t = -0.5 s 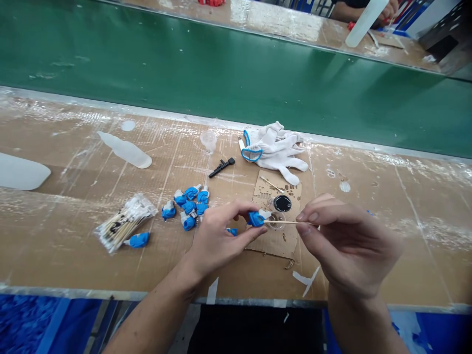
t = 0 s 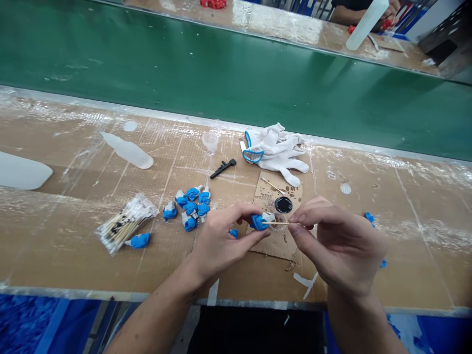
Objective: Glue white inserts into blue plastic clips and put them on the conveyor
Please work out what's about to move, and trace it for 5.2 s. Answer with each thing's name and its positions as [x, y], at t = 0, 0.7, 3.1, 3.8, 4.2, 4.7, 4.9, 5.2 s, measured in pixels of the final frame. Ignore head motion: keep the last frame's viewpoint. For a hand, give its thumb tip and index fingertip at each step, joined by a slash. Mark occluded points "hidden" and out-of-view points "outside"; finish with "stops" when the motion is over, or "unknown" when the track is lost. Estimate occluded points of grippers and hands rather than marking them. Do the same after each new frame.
wooden glue swab: [279, 223] [310, 227] [281, 226] stops
blue clip with white insert: [260, 221] [253, 217] [235, 211] [260, 237] [266, 242] [271, 248] [270, 248] [273, 272]
small blue plastic cap: hidden hidden [264, 275] [295, 284] [269, 251] [274, 262] [272, 258] [278, 288]
left hand: [268, 230]/[265, 216] [266, 231]/[261, 210] [236, 218]/[234, 206] [261, 255]/[264, 231] [271, 260]/[274, 244] [276, 273]/[287, 256] [274, 269]/[287, 258] [276, 293]/[295, 285]
right hand: [291, 225]/[296, 226] [324, 230]/[334, 235] [321, 309]/[314, 310] [285, 286]/[294, 292] [274, 250]/[275, 258] [278, 258]/[282, 272] [277, 255]/[284, 262] [277, 288]/[270, 245]

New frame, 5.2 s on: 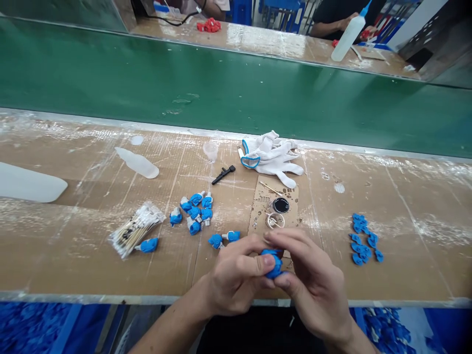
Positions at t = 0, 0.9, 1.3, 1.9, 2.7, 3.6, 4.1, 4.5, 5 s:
wooden glue swab: [277, 224] [277, 224] [277, 224] [277, 224] [284, 224] [278, 221] [295, 222] [277, 226] [277, 226]
blue clip with white insert: [271, 262] [305, 305] hidden hidden hidden hidden hidden hidden hidden
small blue plastic cap: [274, 271] [315, 318] hidden hidden hidden hidden hidden hidden hidden
blue clip with white insert: [217, 241] [217, 241] [219, 244] [226, 207] [236, 207] [259, 223] [258, 223] [251, 222] [252, 224]
left hand: [275, 282]/[288, 268] [263, 297]/[273, 283] [226, 246]/[234, 230] [227, 213]/[231, 196] [244, 214]/[242, 197] [258, 229]/[257, 226] [257, 228]/[256, 226] [251, 229]/[250, 219] [253, 230]/[256, 216]
right hand: [275, 276]/[267, 238] [289, 304]/[282, 287] unknown

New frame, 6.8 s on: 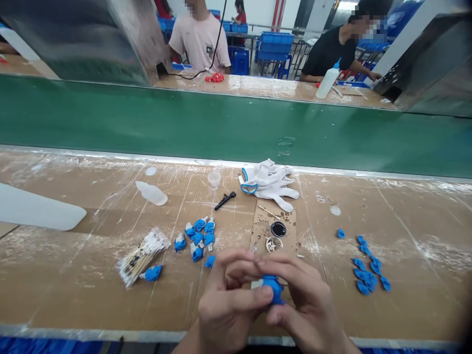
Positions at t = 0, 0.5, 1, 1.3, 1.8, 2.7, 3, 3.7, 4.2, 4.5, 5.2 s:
wooden glue swab: [274, 246] [274, 246] [274, 246] [274, 248] [275, 240] [278, 247] [284, 244] [278, 251] [295, 242] [279, 249] [279, 249]
blue clip with white insert: [270, 287] outside hidden hidden hidden hidden hidden hidden hidden hidden hidden
small blue plastic cap: [277, 297] outside hidden hidden hidden hidden hidden hidden hidden hidden hidden
blue clip with white insert: [210, 262] [206, 259] [204, 258] [203, 257] [229, 278] [238, 268] [240, 247] [256, 252] [253, 253] [251, 247] [256, 250]
right hand: [263, 319]/[254, 268] outside [458, 313]/[445, 304] [281, 264]/[276, 262] [280, 244]/[276, 251] [281, 244]/[279, 252] [290, 244]/[289, 248] [288, 252]/[291, 252] [302, 244]/[305, 244] [303, 254]/[303, 249] [346, 237]/[340, 234]

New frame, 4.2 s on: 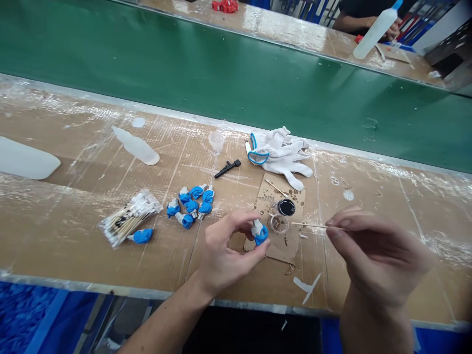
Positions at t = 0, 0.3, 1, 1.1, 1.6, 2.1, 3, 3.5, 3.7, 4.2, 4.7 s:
wooden glue swab: [310, 225] [285, 229] [285, 229] [285, 229] [285, 229] [285, 229] [285, 229] [285, 229] [285, 229] [285, 229] [281, 226]
blue clip with white insert: [260, 232] [256, 226] [261, 229] [262, 230] [265, 234] [275, 253] [313, 303] hidden hidden hidden hidden
small blue plastic cap: [350, 220] [350, 220] [366, 222] [341, 241] [286, 249] [279, 262] [321, 312] hidden hidden hidden hidden
blue clip with white insert: hidden hidden hidden hidden hidden hidden [215, 202] [209, 196] [207, 197] [218, 193] [228, 189]
left hand: [265, 238]/[262, 219] [265, 239]/[259, 218] [263, 236]/[265, 224] [265, 239]/[265, 227] [266, 245]/[271, 229] [278, 269]/[283, 259] [271, 308]/[287, 279] [208, 200]/[210, 189] [210, 197]/[216, 192] [211, 190]/[223, 184] [221, 210]/[224, 197]
right hand: [320, 229]/[329, 231] [313, 238]/[315, 233] [364, 226]/[356, 222] [348, 243]/[346, 236] [287, 249]/[278, 238] [271, 260]/[283, 240] [315, 338]/[311, 297] unknown

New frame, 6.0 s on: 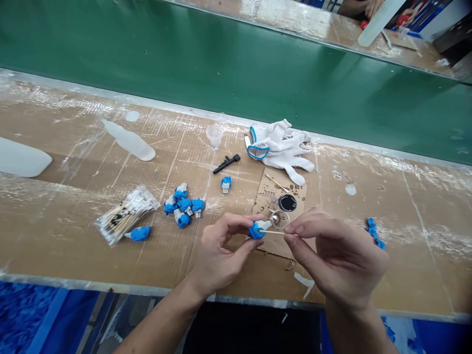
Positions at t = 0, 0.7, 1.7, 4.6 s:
wooden glue swab: [276, 232] [286, 228] stops
blue clip with white insert: [259, 229] [247, 226] [272, 249] hidden
small blue plastic cap: [370, 222] [370, 222] [293, 259] hidden
blue clip with white insert: [197, 206] [197, 206] [197, 206] [215, 211]
left hand: [263, 240]/[255, 229] [244, 231]/[245, 205] [269, 258]/[278, 240] [221, 217]/[221, 192]
right hand: [290, 237]/[294, 239] [378, 234]/[378, 228] [294, 261]/[290, 265] [316, 254]/[316, 238]

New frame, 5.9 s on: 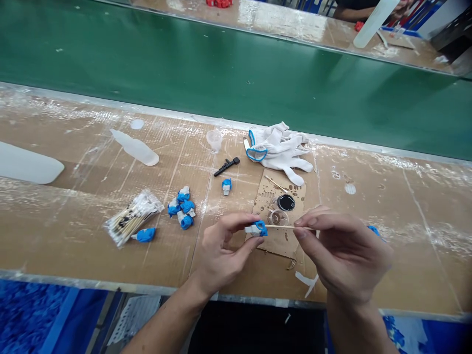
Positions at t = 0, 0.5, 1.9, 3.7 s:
blue clip with white insert: [257, 229] [256, 230] [256, 233] [309, 306]
small blue plastic cap: [372, 229] [372, 229] [379, 228] [337, 337]
left hand: [260, 239]/[255, 219] [261, 240]/[240, 202] [256, 241]/[257, 220] [286, 287]/[279, 276]
right hand: [295, 228]/[307, 229] [286, 231]/[290, 235] [375, 228]/[369, 225] [316, 319]/[318, 303]

